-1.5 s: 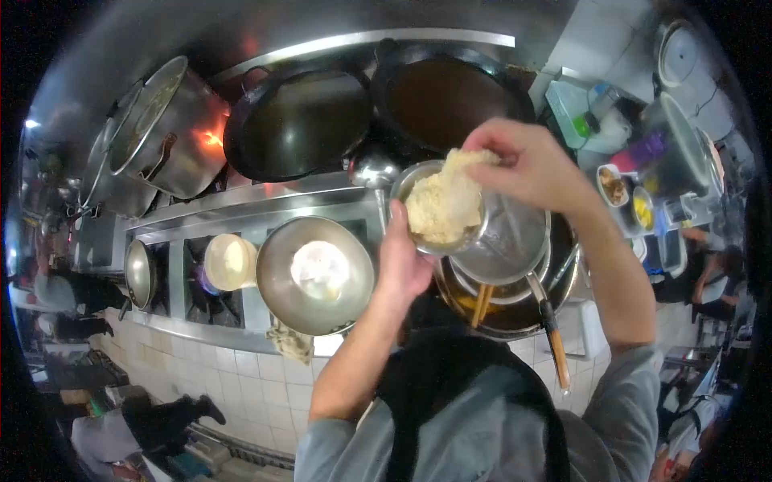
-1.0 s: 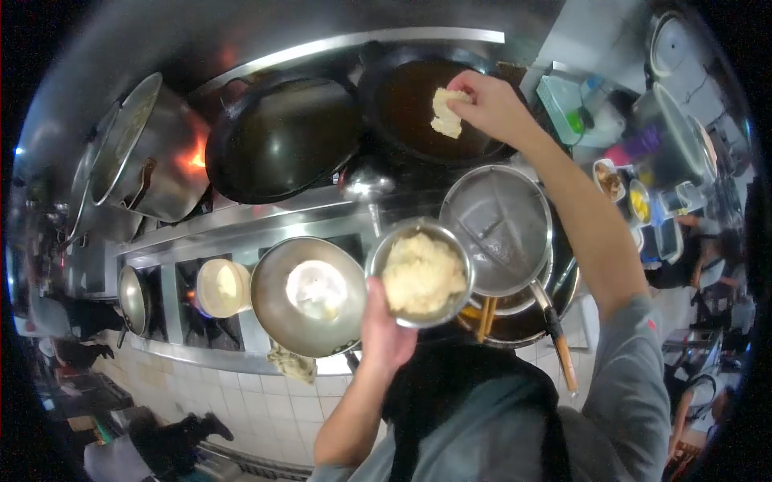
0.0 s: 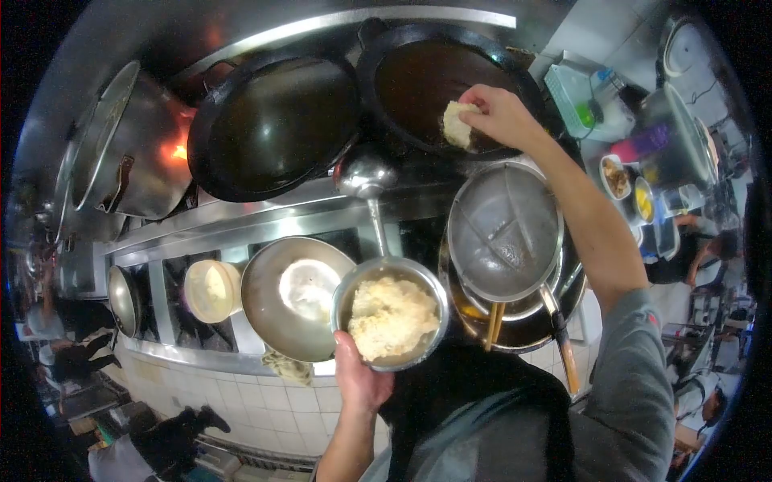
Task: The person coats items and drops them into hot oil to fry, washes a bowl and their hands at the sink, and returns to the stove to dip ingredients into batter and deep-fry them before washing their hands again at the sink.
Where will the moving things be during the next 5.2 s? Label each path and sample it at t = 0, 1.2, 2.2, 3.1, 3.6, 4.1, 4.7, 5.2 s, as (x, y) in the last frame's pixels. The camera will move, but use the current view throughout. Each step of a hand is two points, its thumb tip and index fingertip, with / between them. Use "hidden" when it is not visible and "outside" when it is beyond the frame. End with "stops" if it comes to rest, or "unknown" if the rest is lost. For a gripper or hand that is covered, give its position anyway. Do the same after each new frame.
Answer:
small steel bowl: (390, 313) (403, 248) (416, 234) (436, 215) (397, 250) (398, 216) (405, 219) (420, 217)
breaded cutlet: (458, 124) (487, 114) stops
breaded cutlet: (392, 317) (399, 248) (408, 241) (461, 104) (421, 112) (424, 103) stops
breaded cutlet: hidden hidden hidden (440, 218) (440, 218) (440, 218) (405, 225) (417, 226)
left hand: (331, 333)/(363, 305) (354, 257)/(379, 232) (371, 231)/(408, 216) (385, 213)/(416, 200) (343, 258)/(373, 244) (345, 222)/(376, 204) (364, 223)/(383, 200) (377, 213)/(408, 197)
right hand: (464, 115)/(466, 104) (418, 265)/(402, 216) (427, 280)/(392, 235) (469, 87)/(468, 69) (421, 102)/(425, 90) (446, 99)/(441, 89) (422, 244)/(410, 193) (430, 249)/(410, 210)

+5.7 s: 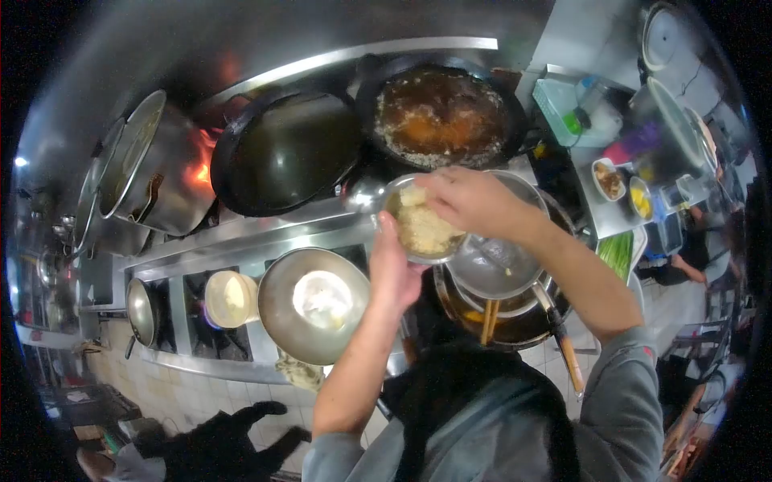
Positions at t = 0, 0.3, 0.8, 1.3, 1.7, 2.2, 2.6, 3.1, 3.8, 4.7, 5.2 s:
small steel bowl: (425, 219) (429, 208) (425, 191) (410, 229) (404, 228) (396, 226) (393, 207) (390, 200) (417, 182) (387, 243) (395, 213)
breaded cutlet: (425, 222) (430, 205) (426, 191) (457, 119) (457, 139) (439, 132) stops
breaded cutlet: hidden hidden hidden (414, 233) (414, 233) (414, 233) (395, 212) (395, 206) (423, 131) (421, 111) (421, 111)
breaded cutlet: hidden hidden hidden hidden hidden hidden hidden hidden (423, 183) (423, 183) (398, 216)
left hand: (383, 214)/(408, 206) (386, 204)/(412, 194) (387, 183)/(412, 177) (365, 224)/(389, 217) unknown
right hand: (434, 203)/(424, 183) (440, 180)/(428, 161) (438, 175)/(428, 156) (462, 119)/(463, 109) (461, 137)/(460, 127) (446, 135)/(446, 127) (417, 221)/(410, 193) (413, 213)/(412, 192) (429, 128)/(423, 117) (441, 81)/(443, 73) (419, 220)/(408, 191)

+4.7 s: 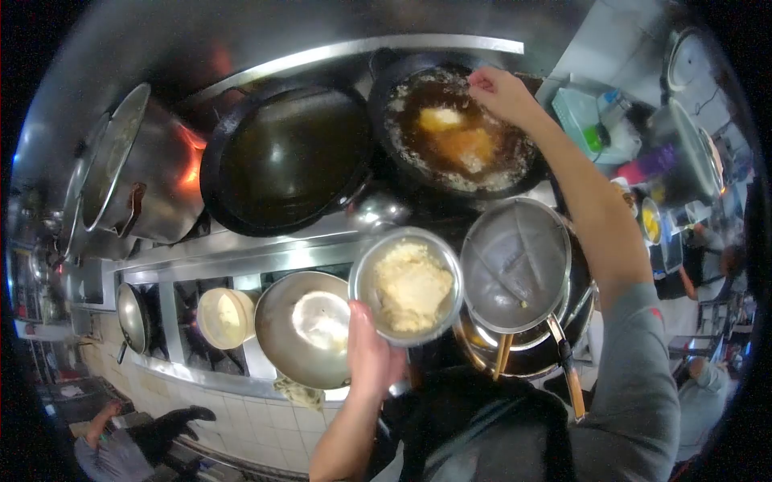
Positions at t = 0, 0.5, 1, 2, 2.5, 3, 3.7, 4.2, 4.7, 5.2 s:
small steel bowl: (407, 286) (419, 254) (406, 254) (419, 240) (430, 250) (424, 270) (430, 248) (388, 333) (349, 399) (374, 473)
breaded cutlet: (415, 288) (422, 256) (414, 246) (492, 166) (492, 165) (492, 165) (492, 165) hidden hidden hidden
breaded cutlet: hidden hidden hidden (428, 246) (428, 246) (428, 271) (423, 242) (441, 151) (424, 136) (424, 136)
left hand: (350, 301)/(377, 280) (372, 269)/(392, 239) (366, 269)/(379, 238) (362, 251)/(390, 227) (385, 262)/(395, 233) (373, 272)/(400, 248) (373, 250)/(408, 229) (321, 346)/(359, 322) (286, 430)/(318, 390) outside/(351, 470)
right hand: (472, 90)/(474, 80) (447, 266)/(436, 230) (432, 267)/(424, 235) (495, 161)/(492, 144) (454, 256)/(442, 228) (439, 288)/(431, 258) (439, 243)/(433, 226) (453, 145)/(450, 130) (514, 125)/(512, 103) (532, 203)/(517, 175)

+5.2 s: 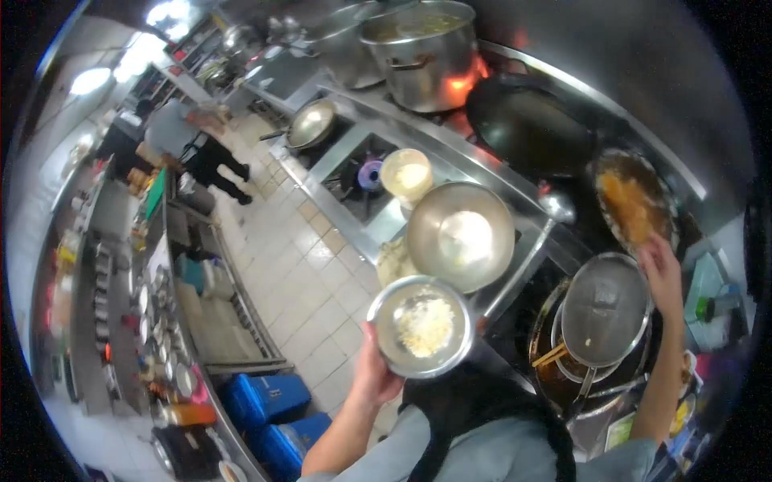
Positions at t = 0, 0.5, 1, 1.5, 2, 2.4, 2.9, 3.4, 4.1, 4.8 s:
small steel bowl: (420, 327) (293, 330) (229, 289) (188, 282) (173, 306) (135, 315) (135, 305) (128, 283) (141, 241) (144, 226)
left hand: (366, 322)/(402, 314) (256, 344)/(281, 327) (203, 294)/(220, 287) (176, 294)/(189, 288) (169, 317)/(175, 312) (135, 319)/(138, 320) (136, 311)/(131, 306) (126, 282)/(130, 285) (138, 244)/(140, 247) (136, 229)/(138, 232)
right hand: (648, 253)/(650, 234) (555, 284)/(549, 256) (311, 271)/(317, 261) (276, 222)/(279, 222) (208, 225)/(210, 226) (204, 222)/(208, 222) (214, 206)/(216, 207) (188, 193)/(192, 195) (148, 221)/(152, 222) (148, 222)/(150, 225)

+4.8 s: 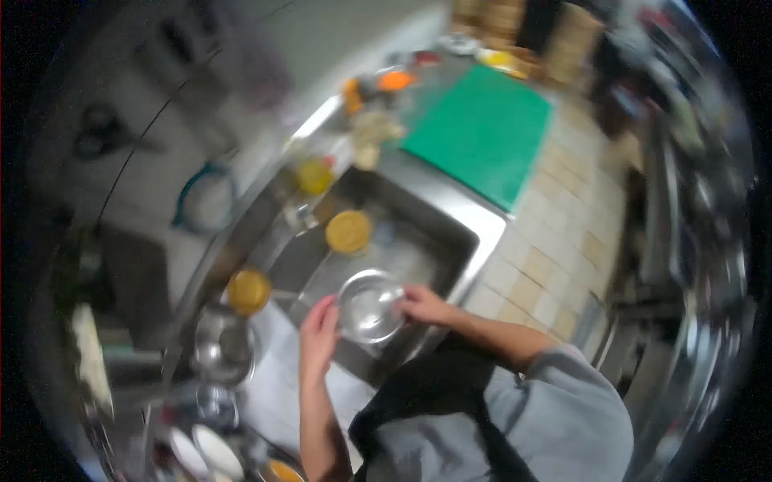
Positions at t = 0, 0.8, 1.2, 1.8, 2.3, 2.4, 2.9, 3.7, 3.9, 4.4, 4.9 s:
small steel bowl: (370, 306) (422, 250) (390, 248) (389, 250) (351, 258) (327, 274) (308, 304) (320, 276) (313, 265) (353, 256) (351, 260)
left hand: (334, 307)/(334, 298) (309, 217)/(315, 211) (311, 215)/(317, 212) (297, 196)/(302, 201) (342, 271)/(340, 273) (318, 289)/(316, 289) (294, 313)/(299, 313) (319, 280)/(315, 281) (316, 276)/(303, 271) (338, 240)/(337, 237) (329, 266)/(326, 254)
right hand: (393, 303)/(387, 298) (442, 250)/(438, 246) (411, 246)/(408, 241) (409, 250)/(407, 244) (368, 247)/(368, 247) (341, 240)/(342, 233) (308, 218)/(307, 211) (313, 259)/(303, 252) (308, 257)/(301, 254) (354, 241)/(354, 226) (357, 258)/(358, 257)

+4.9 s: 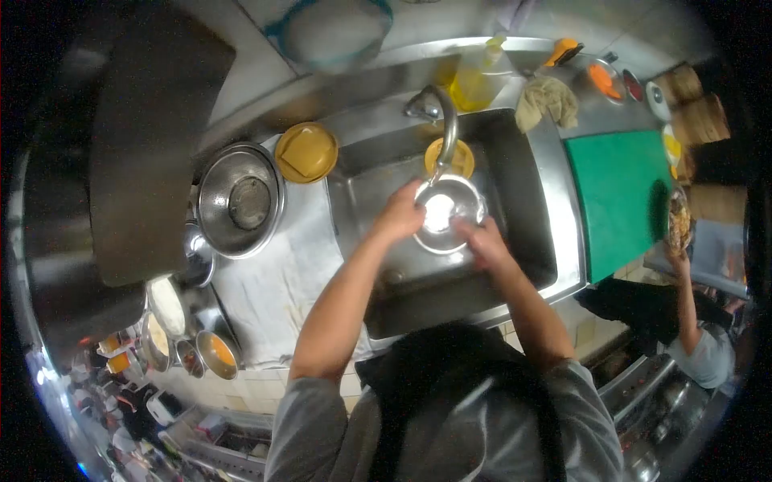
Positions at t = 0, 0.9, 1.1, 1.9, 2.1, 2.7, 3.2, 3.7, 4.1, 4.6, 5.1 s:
small steel bowl: (448, 213) (455, 225) (490, 210) (421, 208) (372, 242) (391, 272) (340, 274) (190, 267) (198, 255) stops
left hand: (422, 202)/(424, 184) (468, 161)/(465, 156) (478, 181)/(474, 168) (414, 199)/(408, 188) (354, 245)/(351, 241) (383, 292)/(371, 266) (316, 298)/(299, 275) (190, 288)/(169, 285) (328, 284)/(314, 260) (410, 288)/(398, 279) (462, 150)/(449, 145)
right hand: (456, 219)/(453, 213) (476, 237)/(476, 222) (511, 227)/(509, 213) (495, 244)/(488, 240) (490, 245)/(484, 242) (450, 276)/(444, 270) (412, 294)/(408, 286) (434, 282)/(432, 274) (501, 270)/(497, 263) (613, 203)/(607, 199) (543, 219)/(537, 209)

